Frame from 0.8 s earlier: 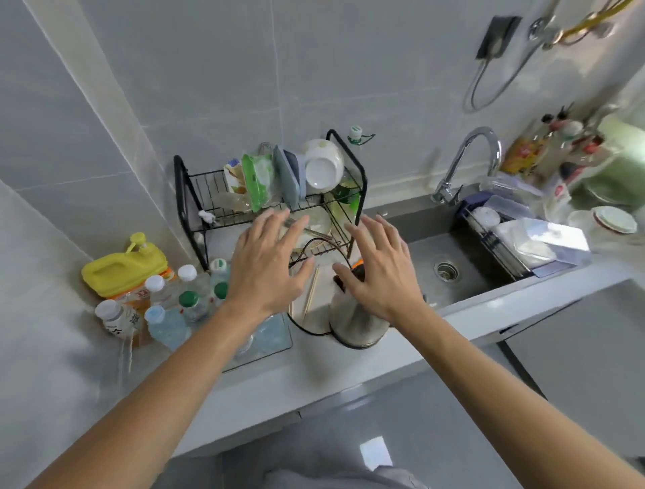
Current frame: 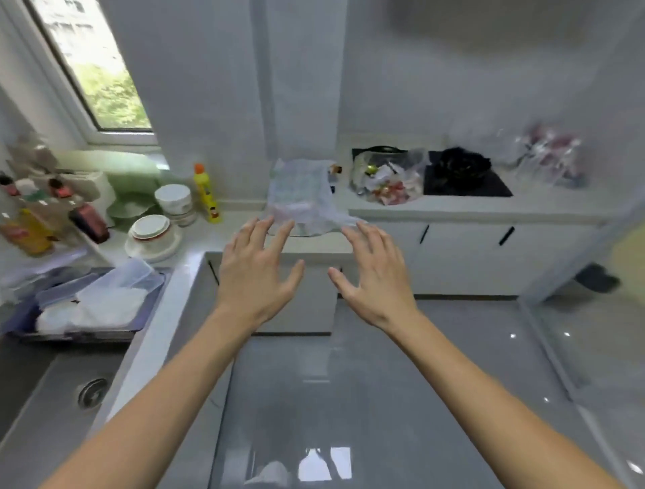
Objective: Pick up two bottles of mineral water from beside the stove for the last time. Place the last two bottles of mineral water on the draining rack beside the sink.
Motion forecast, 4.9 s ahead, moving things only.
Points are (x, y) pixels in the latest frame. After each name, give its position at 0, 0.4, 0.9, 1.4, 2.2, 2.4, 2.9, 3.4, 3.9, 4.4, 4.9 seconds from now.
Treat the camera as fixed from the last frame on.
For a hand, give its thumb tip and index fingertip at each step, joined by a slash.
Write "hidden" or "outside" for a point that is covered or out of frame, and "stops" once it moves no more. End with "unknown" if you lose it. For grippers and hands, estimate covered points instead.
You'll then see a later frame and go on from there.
clear water bottle with white cap and red label: (537, 157) (537, 157) (537, 157) (537, 157) (540, 154) (536, 157) (537, 139) (512, 161) (537, 274) outside outside
clear water bottle with white cap and red label: (563, 162) (563, 162) (563, 162) (563, 162) (562, 159) (562, 159) (567, 134) (535, 140) (515, 219) (449, 415) outside
left hand: (301, 262)/(289, 224) (434, 196)/(429, 172) (522, 149)/(520, 132) (577, 132)/(572, 118) (553, 140)/(550, 136) (551, 142)/(547, 138) (551, 118)/(548, 115) (533, 133)/(525, 132) (565, 225)/(571, 237) outside unknown
right hand: (332, 266)/(347, 229) (458, 208)/(476, 189) (545, 161)/(564, 151) (597, 142)/(612, 130) (572, 144)/(574, 140) (571, 141)/(574, 138) (574, 119)/(580, 117) (546, 119)/(543, 118) (540, 192)/(533, 187) (488, 416)/(472, 395) outside

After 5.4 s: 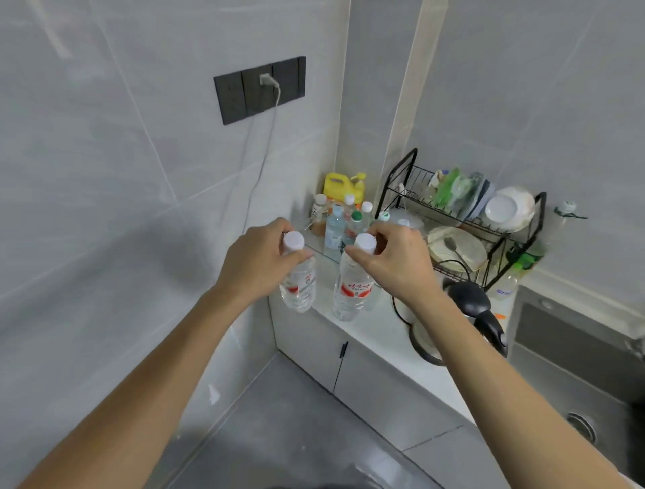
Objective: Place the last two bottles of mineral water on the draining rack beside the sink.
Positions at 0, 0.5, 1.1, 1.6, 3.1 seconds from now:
clear water bottle with white cap and red label: (297, 276) (321, 190) (319, 217) (321, 223) (322, 226)
clear water bottle with white cap and red label: (354, 280) (348, 196) (335, 225) (334, 232) (334, 233)
left hand: (312, 250)/(293, 243) (330, 179)/(316, 175) (331, 213)/(319, 207) (333, 226)/(329, 216) (326, 229)/(334, 216)
right hand: (350, 247)/(370, 253) (338, 183)/(352, 186) (334, 220)/(348, 221) (336, 230)/(349, 227) (338, 237)/(349, 226)

